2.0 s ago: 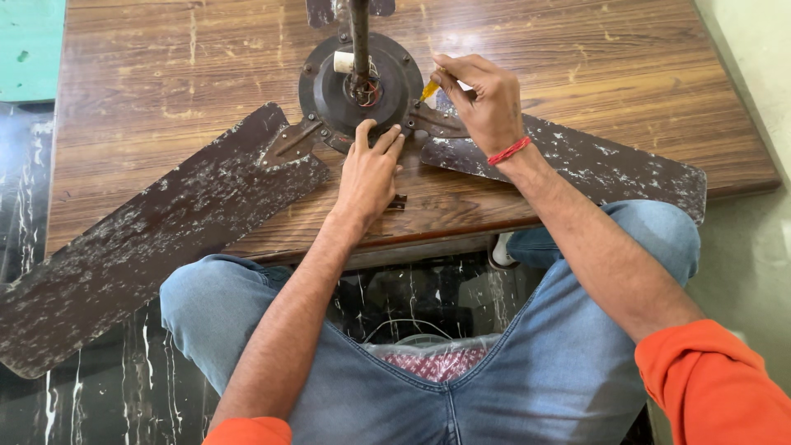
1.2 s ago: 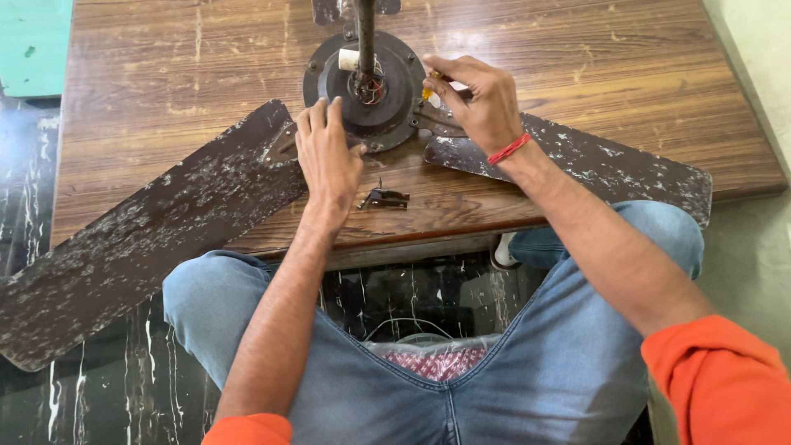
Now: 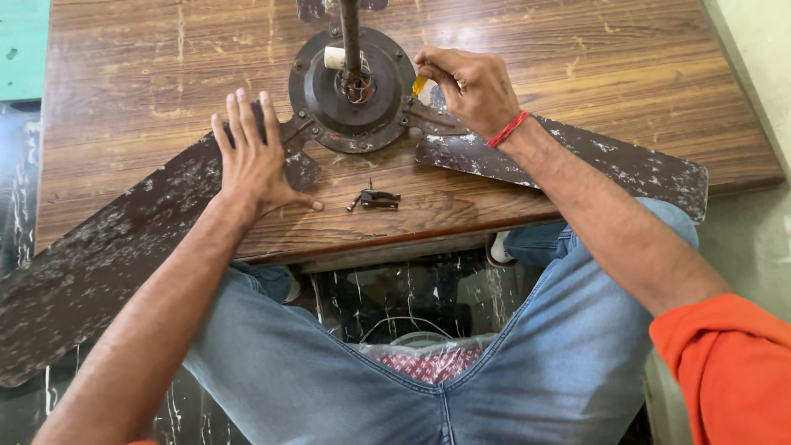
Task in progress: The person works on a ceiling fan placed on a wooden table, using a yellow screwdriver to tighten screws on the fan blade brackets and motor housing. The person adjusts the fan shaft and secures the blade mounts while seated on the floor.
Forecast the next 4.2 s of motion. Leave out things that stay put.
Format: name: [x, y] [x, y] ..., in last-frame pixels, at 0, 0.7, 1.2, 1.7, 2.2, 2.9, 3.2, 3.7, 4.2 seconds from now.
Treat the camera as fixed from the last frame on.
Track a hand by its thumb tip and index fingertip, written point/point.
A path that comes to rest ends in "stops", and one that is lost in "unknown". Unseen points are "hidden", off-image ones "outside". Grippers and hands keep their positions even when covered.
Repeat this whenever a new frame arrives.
left hand: [318, 210]/[258, 97] [304, 194]/[269, 94] [300, 196]/[282, 94] [296, 197]/[282, 92] [292, 195]/[279, 90] [295, 193]/[279, 89] [296, 194]/[280, 91] [296, 194]/[277, 89] [299, 182]/[275, 79]
right hand: [425, 69]/[417, 61] [431, 64]/[422, 61] [431, 66]/[421, 63] [424, 72]/[416, 68] [405, 82]/[408, 67] [413, 72]/[410, 65] [420, 68]/[409, 55] [415, 63]/[409, 49] [417, 61]/[415, 39]

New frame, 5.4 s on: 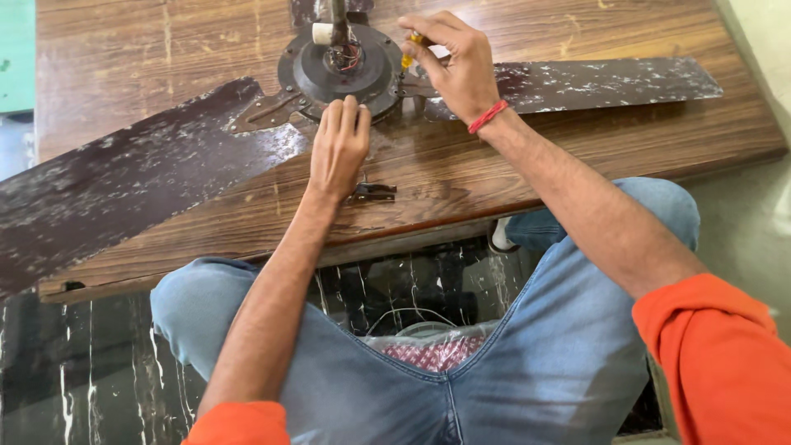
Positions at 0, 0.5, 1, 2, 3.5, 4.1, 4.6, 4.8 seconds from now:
brown three-blade ceiling fan: [342, 68] [346, 77] [350, 90] stops
left hand: [355, 132]/[358, 108] [364, 139]/[369, 127] [365, 154]/[381, 131] [410, 164]/[412, 104] stops
right hand: [402, 47]/[398, 22] [408, 47]/[405, 26] [411, 55]/[407, 34] [415, 37]/[419, 19] [405, 43]/[401, 21] [407, 38]/[413, 20] stops

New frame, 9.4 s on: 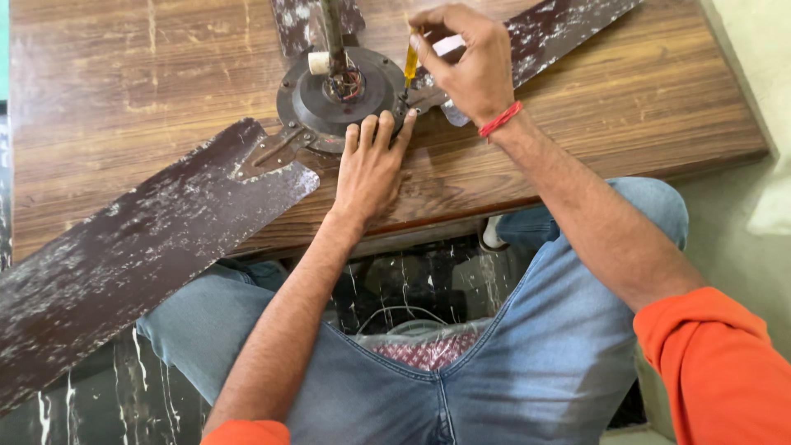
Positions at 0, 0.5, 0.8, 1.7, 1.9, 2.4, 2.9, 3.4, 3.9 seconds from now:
left hand: [407, 171]/[409, 110] [404, 176]/[407, 117] [401, 177]/[406, 118] [389, 174]/[407, 121] [389, 172]/[405, 121] [388, 173]/[405, 121] [389, 172]/[406, 120] [394, 174]/[406, 118] [396, 174]/[405, 117]
right hand: [415, 36]/[413, 24] [414, 48]/[412, 29] [412, 54]/[414, 37] [408, 60]/[411, 44] [412, 59]/[412, 43] [412, 57]/[412, 41] [412, 55]/[412, 37] stops

